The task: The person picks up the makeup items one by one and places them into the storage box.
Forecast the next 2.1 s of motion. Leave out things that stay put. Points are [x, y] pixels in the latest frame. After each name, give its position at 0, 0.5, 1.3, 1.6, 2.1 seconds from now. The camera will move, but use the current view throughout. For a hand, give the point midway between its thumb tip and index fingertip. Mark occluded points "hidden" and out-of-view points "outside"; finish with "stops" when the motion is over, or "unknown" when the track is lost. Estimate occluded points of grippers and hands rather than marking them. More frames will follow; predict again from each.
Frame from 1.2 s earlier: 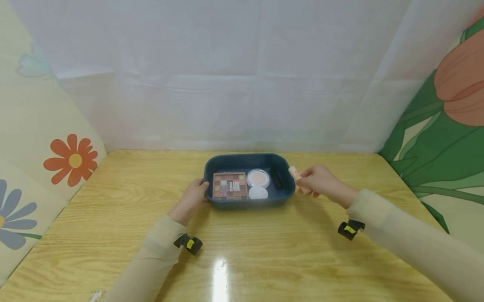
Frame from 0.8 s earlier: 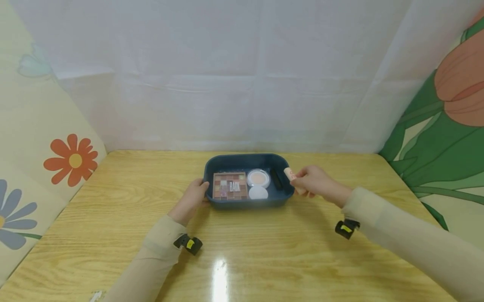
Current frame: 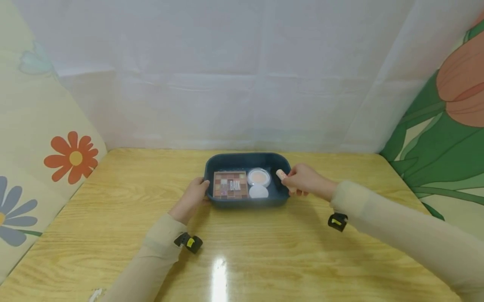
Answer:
right hand: [289, 188] [285, 188] [279, 184] [279, 185] unknown

